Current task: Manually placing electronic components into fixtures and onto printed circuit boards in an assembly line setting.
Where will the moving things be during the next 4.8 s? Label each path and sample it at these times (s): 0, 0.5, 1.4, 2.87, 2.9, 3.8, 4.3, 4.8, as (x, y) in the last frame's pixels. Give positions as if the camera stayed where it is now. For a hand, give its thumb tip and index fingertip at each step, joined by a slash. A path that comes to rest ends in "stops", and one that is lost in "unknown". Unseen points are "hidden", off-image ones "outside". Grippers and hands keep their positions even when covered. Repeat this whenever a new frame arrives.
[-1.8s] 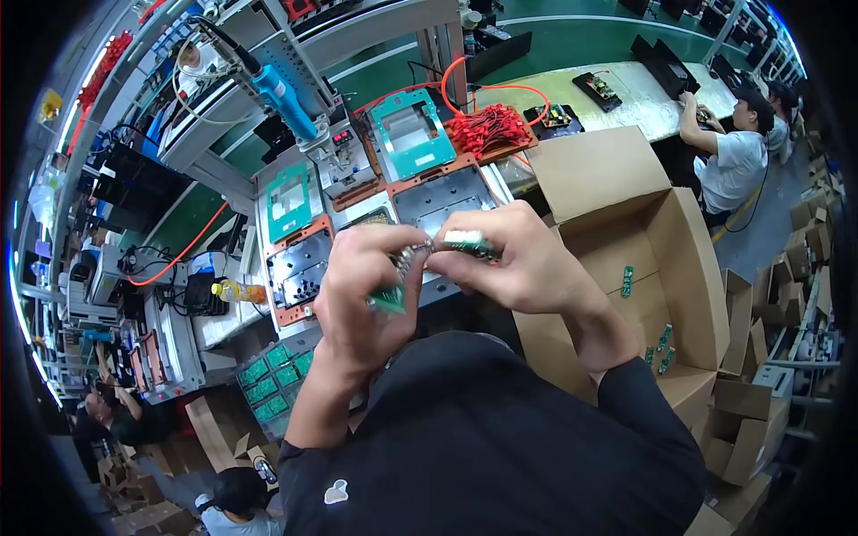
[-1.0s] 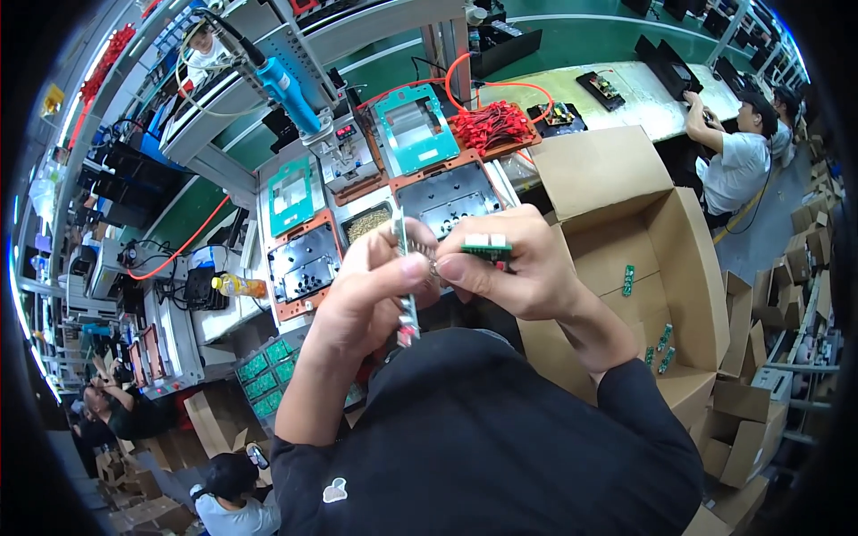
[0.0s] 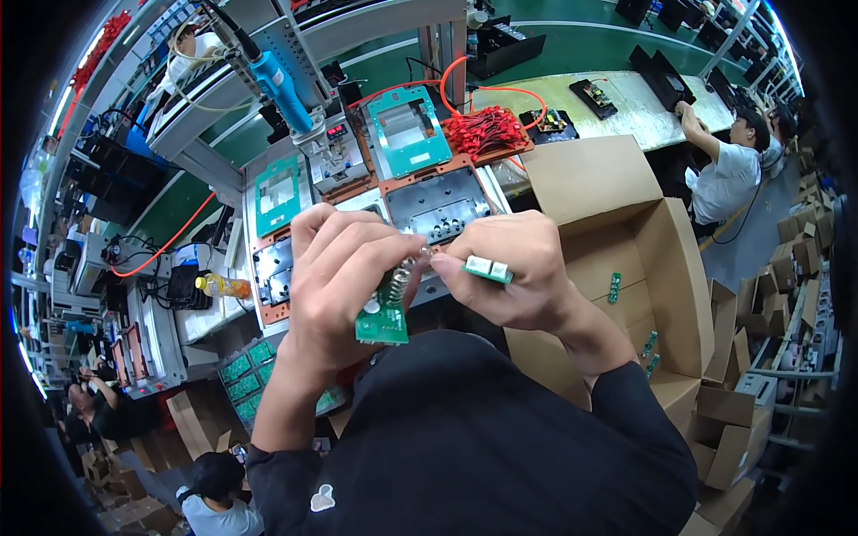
green circuit board with springs: (387, 297) (395, 318) (356, 280) (348, 240) (345, 238) (354, 260) (332, 232) (328, 239)
green circuit board with springs: (487, 271) (479, 269) (481, 247) (458, 228) (458, 227) (451, 217) (448, 251) (477, 218)
left hand: (411, 258)/(413, 247) (407, 270)/(413, 239) (413, 255)/(404, 235) (409, 242)/(374, 193) (408, 243)/(368, 193) (396, 235)/(396, 216) (384, 231)/(388, 212) (386, 231)/(384, 205)
right hand: (439, 261)/(450, 265) (436, 262)/(446, 259) (431, 258)/(444, 264) (423, 251)/(422, 224) (422, 252)/(421, 225) (423, 238)/(423, 238) (430, 250)/(420, 232) (450, 223)/(440, 248)

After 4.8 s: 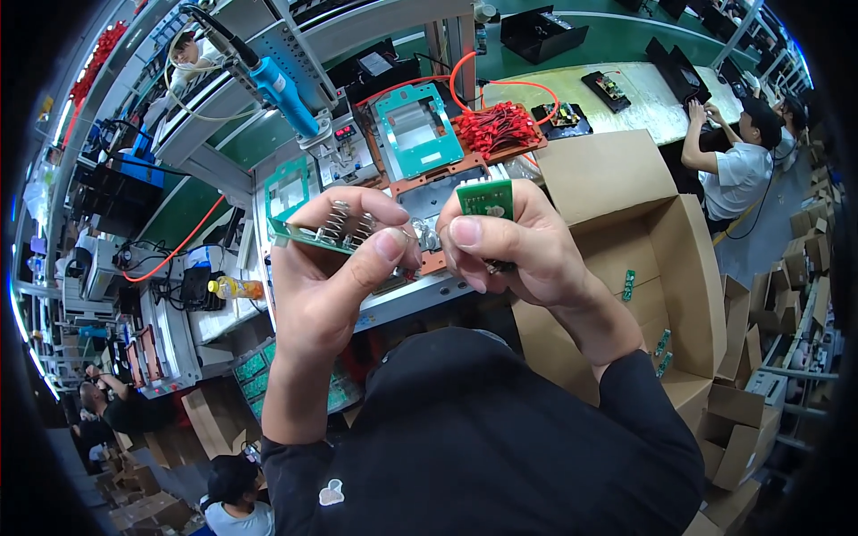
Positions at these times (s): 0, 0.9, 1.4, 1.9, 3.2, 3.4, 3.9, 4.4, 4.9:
green circuit board with springs: (338, 244) (354, 261) (339, 279) (332, 254) (325, 267) (319, 269) (387, 250) (374, 279) (349, 226)
green circuit board with springs: (487, 221) (480, 276) (463, 240) (477, 300) (453, 262) (444, 272) (471, 325) (492, 258) (479, 256)
left hand: (395, 236)/(393, 208) (408, 262)/(403, 237) (408, 285)/(390, 249) (374, 264)/(375, 233) (401, 277)/(387, 262) (386, 271)/(377, 251) (422, 267)/(427, 264) (420, 263)/(404, 250) (389, 229)/(391, 238)
right hand: (459, 227)/(450, 251) (464, 238)/(442, 228) (440, 271)/(429, 272) (434, 274)/(420, 266) (429, 267)/(418, 249) (416, 266)/(406, 247) (451, 277)/(444, 284) (446, 290)/(447, 258) (440, 261)/(435, 273)

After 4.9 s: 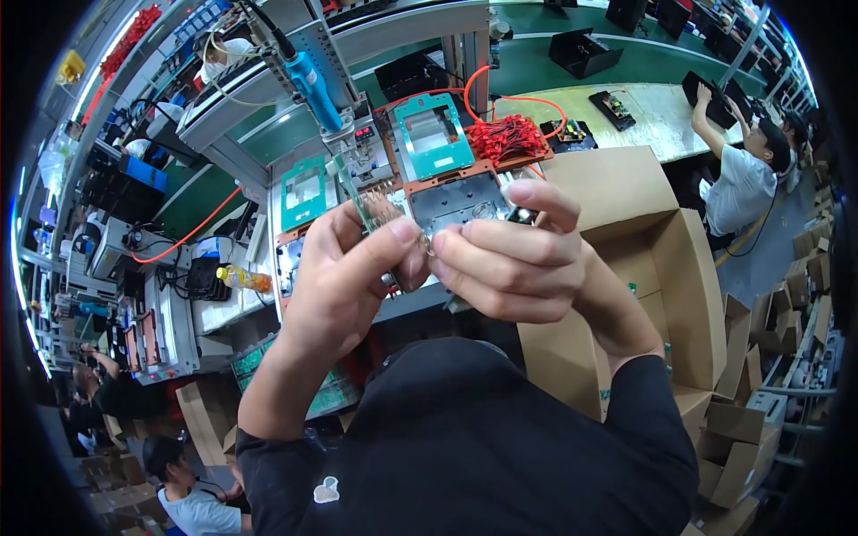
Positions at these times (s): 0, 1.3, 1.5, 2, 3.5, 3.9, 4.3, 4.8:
green circuit board with springs: (366, 217) (359, 315) (339, 296) (348, 248) (331, 258) (335, 246) (332, 218) (385, 271)
green circuit board with springs: (489, 255) (420, 244) (419, 250) (428, 327) (406, 262) (382, 214) (389, 197) (445, 261)
left hand: (405, 222)/(406, 232) (378, 280)/(374, 269) (379, 279)/(369, 264) (380, 264)/(381, 261) (378, 298)/(361, 253) (358, 276)/(354, 254) (344, 241)/(347, 276) (362, 241)/(339, 182)
right hand: (451, 259)/(447, 268) (397, 289)/(384, 257) (396, 283)/(400, 264) (432, 297)/(413, 296) (403, 284)/(412, 262) (410, 256)/(412, 252) (415, 257)/(413, 245) (411, 260)/(415, 254)

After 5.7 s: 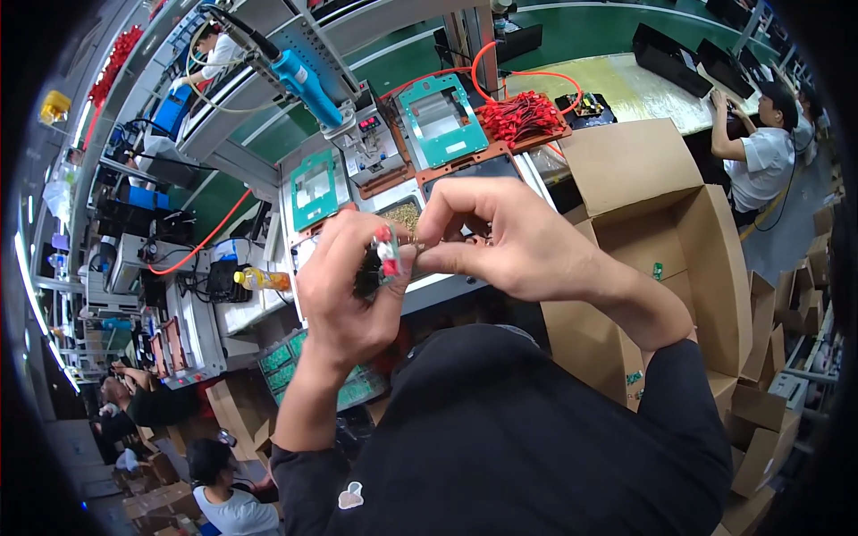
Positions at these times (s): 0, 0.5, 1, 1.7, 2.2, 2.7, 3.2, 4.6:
green circuit board with springs: (385, 260) (353, 245) (356, 279) (343, 293) (348, 296) (360, 286) (386, 321) (304, 305)
green circuit board with springs: (472, 237) (389, 201) (391, 225) (400, 259) (396, 240) (448, 261) (438, 327) (462, 253)
left hand: (404, 249)/(395, 238) (373, 240)/(380, 268) (367, 272)/(379, 313) (382, 287)/(367, 263) (369, 295)/(390, 285) (391, 280)/(395, 296) (404, 310)/(399, 295) (287, 281)/(309, 281)
right hand: (424, 268)/(431, 249) (420, 237)/(415, 232) (420, 263)/(402, 257) (420, 281)/(414, 265) (434, 275)/(420, 267) (441, 282)/(383, 241) (420, 295)/(427, 304) (461, 247)/(450, 243)

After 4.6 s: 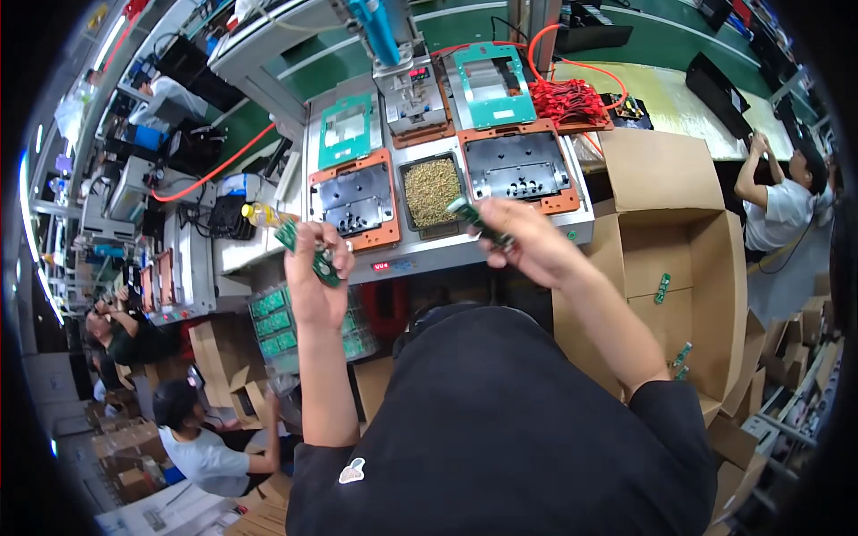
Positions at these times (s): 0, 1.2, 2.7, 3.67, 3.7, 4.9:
green circuit board with springs: (308, 253) (362, 222) (416, 269) (423, 265) (422, 266) (410, 261)
green circuit board with springs: (480, 224) (369, 214) (363, 222) (367, 217) (366, 216) (342, 224)
teal fixture cover plate: (346, 130) (346, 130) (381, 123) (377, 200) (380, 200) (343, 203)
left hand: (295, 225)/(317, 229) (382, 230)/(378, 220) (403, 264)/(403, 237) (406, 260)/(407, 231) (404, 262)/(405, 233) (419, 272)/(405, 238)
right hand: (481, 217)/(469, 212) (427, 221)/(424, 204) (397, 83)/(393, 69) (410, 214)/(408, 208) (413, 216)/(412, 211) (419, 265)/(411, 244)

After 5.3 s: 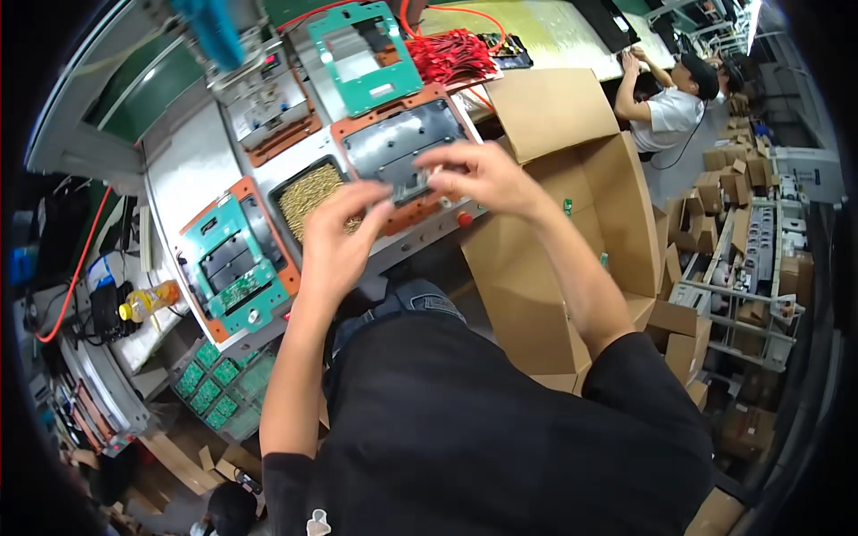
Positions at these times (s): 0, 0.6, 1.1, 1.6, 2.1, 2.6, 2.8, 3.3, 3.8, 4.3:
green circuit board with springs: (409, 188) (406, 181) (406, 183) (417, 182) (419, 184) (427, 178) (427, 176) (425, 179) stops
teal fixture cover plate: (365, 56) (365, 56) (365, 56) (365, 56) (365, 56) (355, 57) (354, 53) (436, 149) (420, 152) (418, 145)
left hand: (383, 211)/(381, 197) (363, 214)/(364, 196) (370, 213)/(371, 194) (398, 227)/(392, 203) (394, 229)/(398, 202) (415, 226)/(418, 190) (416, 223)/(420, 189) (417, 233)/(421, 190) (420, 266)/(418, 244) (457, 211)/(455, 203)
right hand: (431, 186)/(421, 172) (406, 194)/(396, 173) (409, 187)/(402, 172) (423, 191)/(414, 176) (427, 195)/(420, 178) (387, 35)/(393, 26) (366, 29)/(366, 17) (428, 154)/(417, 154) (425, 164)/(423, 167) (440, 156)/(440, 156)

